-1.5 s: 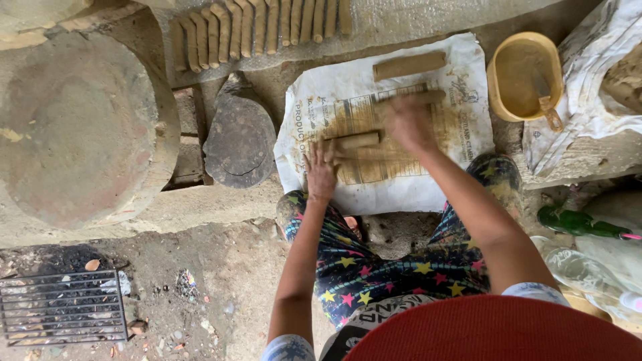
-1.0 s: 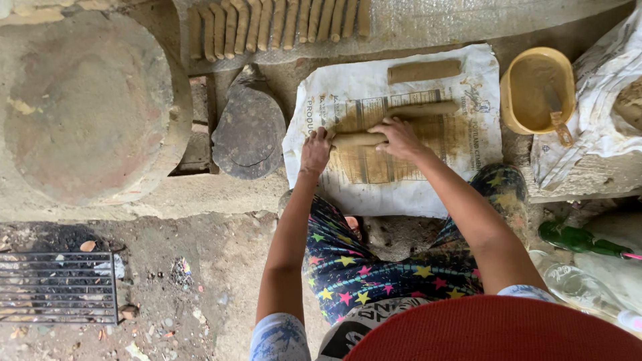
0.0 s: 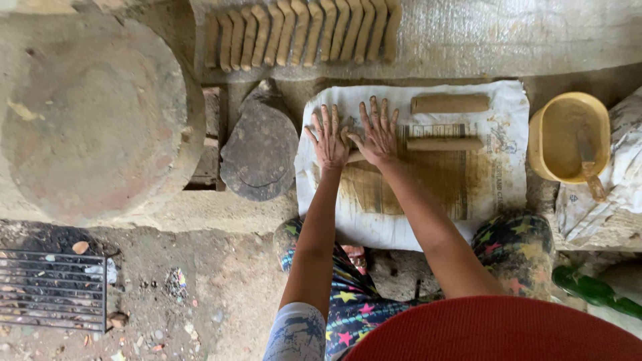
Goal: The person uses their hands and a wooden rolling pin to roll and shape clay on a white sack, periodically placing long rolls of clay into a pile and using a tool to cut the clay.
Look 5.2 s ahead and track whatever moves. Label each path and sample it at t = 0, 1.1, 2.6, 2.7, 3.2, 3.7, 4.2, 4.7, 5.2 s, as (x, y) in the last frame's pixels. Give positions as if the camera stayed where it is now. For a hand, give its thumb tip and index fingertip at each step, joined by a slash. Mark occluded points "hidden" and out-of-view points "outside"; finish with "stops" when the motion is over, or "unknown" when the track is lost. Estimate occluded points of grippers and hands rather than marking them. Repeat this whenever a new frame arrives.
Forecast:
clay roll: (359, 155) (369, 202) (378, 207) (393, 236) (410, 270) (403, 265) (401, 272) (412, 234) (420, 123)
left hand: (348, 134)/(334, 109) (343, 214)/(329, 200) (376, 207)/(375, 182) (396, 231)/(399, 205) (440, 245)/(433, 241) (421, 224)/(421, 227) (416, 226)/(419, 221) (419, 200)/(426, 185) (394, 198)/(375, 157)
right hand: (349, 137)/(363, 106) (397, 207)/(407, 189) (383, 195)/(375, 161) (381, 209)/(372, 172) (364, 254)/(350, 232) (372, 276)/(356, 246) (362, 274)/(344, 241) (402, 241)/(426, 186) (419, 119)/(424, 106)

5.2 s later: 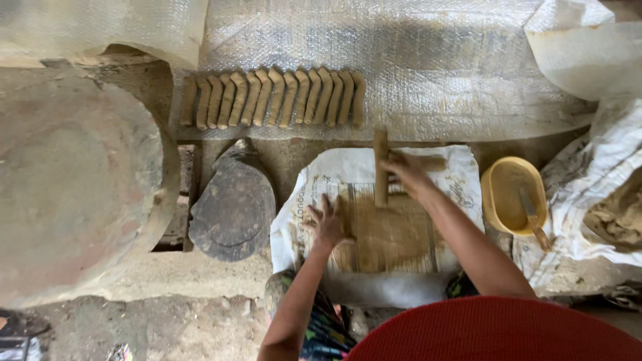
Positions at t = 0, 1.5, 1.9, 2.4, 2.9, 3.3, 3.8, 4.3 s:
clay roll: (381, 167) (371, 97) stops
clay roll: (401, 201) (401, 193) (387, 223) (386, 214) (381, 213) (396, 238) (402, 248) (427, 338)
left hand: (362, 237)/(342, 197) (359, 237)/(337, 191) (351, 234)/(326, 192) (370, 229)/(365, 205) (369, 209)/(368, 186) (380, 250)/(383, 236) (380, 239)/(382, 220) (444, 304)/(432, 291)
right hand: (380, 164)/(383, 152) (400, 203)/(391, 184) (379, 229)/(370, 212) (372, 231)/(383, 204) (368, 214)/(380, 185) (406, 247)/(397, 226) (404, 246)/(396, 217) (400, 290)/(371, 265)

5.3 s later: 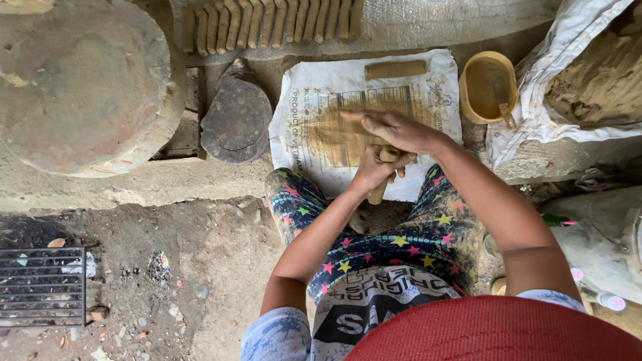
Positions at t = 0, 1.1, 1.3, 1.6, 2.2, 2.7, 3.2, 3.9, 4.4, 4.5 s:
clay roll: (382, 175) (368, 135) (372, 97) (366, 36) (359, 23) stops
thick clay roll: (395, 69) (395, 69) (395, 69) (395, 69) (395, 69) (381, 58) (363, 139) (352, 97) (373, 126) (375, 136)
left hand: (408, 160)/(404, 163) (352, 107)/(362, 111) (340, 119)/(326, 103) (336, 118)/(322, 98) (338, 120)/(323, 102) (335, 120)/(320, 103) (325, 117)/(314, 103) (336, 90)/(323, 74) (367, 156)/(367, 133) (370, 175)/(370, 150)
right hand: (362, 123)/(340, 116) (368, 137)/(371, 123) (373, 102)/(377, 96) (365, 41)/(373, 36) (364, 37)/(373, 29) (382, 80)/(378, 62) (363, 157)/(349, 138) (344, 90)/(360, 62) (368, 162)/(376, 136) (368, 176)/(376, 151)

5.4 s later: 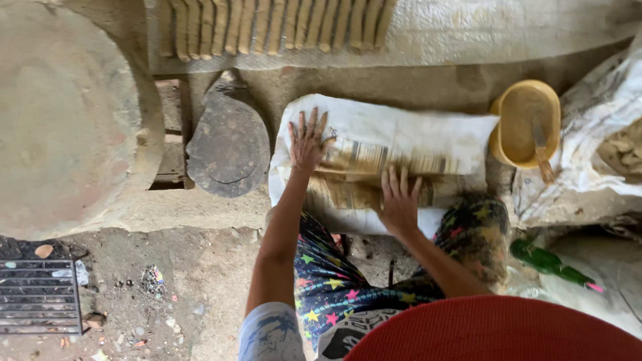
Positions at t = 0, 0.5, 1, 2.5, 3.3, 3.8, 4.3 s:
thick clay roll: (386, 187) (378, 129) (385, 149) (384, 153) (388, 156) (391, 173) (402, 178)
left hand: (334, 135)/(323, 110) (316, 122)/(306, 100) (318, 124)/(307, 101) (320, 121)/(309, 98) (322, 126)/(311, 103) (321, 122)/(311, 100) (333, 134)/(322, 110)
right hand: (366, 200)/(381, 168) (340, 112)/(360, 79) (337, 157)/(357, 118) (372, 149)/(392, 115) (396, 138)/(417, 108) (406, 171)/(428, 140) (384, 169)/(408, 140)

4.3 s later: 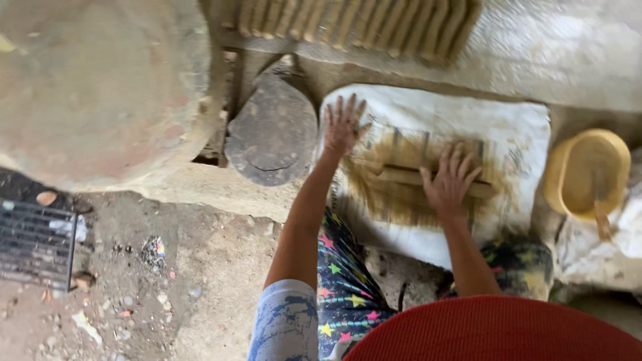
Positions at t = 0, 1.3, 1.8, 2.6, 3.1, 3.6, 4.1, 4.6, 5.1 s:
thick clay roll: (433, 180) (433, 161) (432, 162) (430, 164) (430, 164) (428, 164) (426, 171) (424, 172) (419, 167)
left hand: (370, 124)/(363, 98) (298, 47)/(283, 24) (324, 54)/(315, 29) (367, 62)/(361, 32) (394, 67)/(391, 39) (413, 67)/(420, 44) (403, 178)/(407, 154) (399, 169)/(404, 144) (393, 162)/(389, 139)
right hand: (419, 168)/(449, 142) (416, 140)/(444, 112) (413, 140)/(441, 113) (408, 143)/(436, 114) (406, 144)/(434, 115) (404, 143)/(432, 116) (416, 167)/(421, 140) (398, 169)/(425, 142) (393, 174)/(411, 143)

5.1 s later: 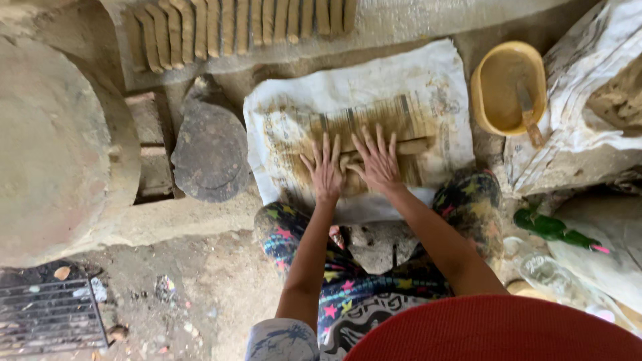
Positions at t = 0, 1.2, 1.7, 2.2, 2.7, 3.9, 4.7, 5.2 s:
thick clay roll: (369, 153) (373, 167) (365, 120) (372, 158) (366, 127) (374, 146) (375, 138) (377, 133)
knife with wooden handle: (529, 115) (529, 115) (529, 115) (529, 115) (529, 115) (539, 176) (380, 173) (379, 165)
left hand: (345, 156)/(335, 135) (360, 188)/(350, 163) (320, 100)/(305, 80) (372, 183)/(373, 155) (360, 108)/(351, 80) (287, 152)/(275, 132) (366, 147)/(363, 127) (358, 146)/(354, 129)
right hand: (349, 167)/(356, 133) (389, 167)/(406, 141) (388, 78)/(413, 42) (364, 179)/(380, 148) (351, 100)/(370, 66) (525, 186)/(538, 162) (381, 181)/(382, 159) (374, 171)/(380, 150)

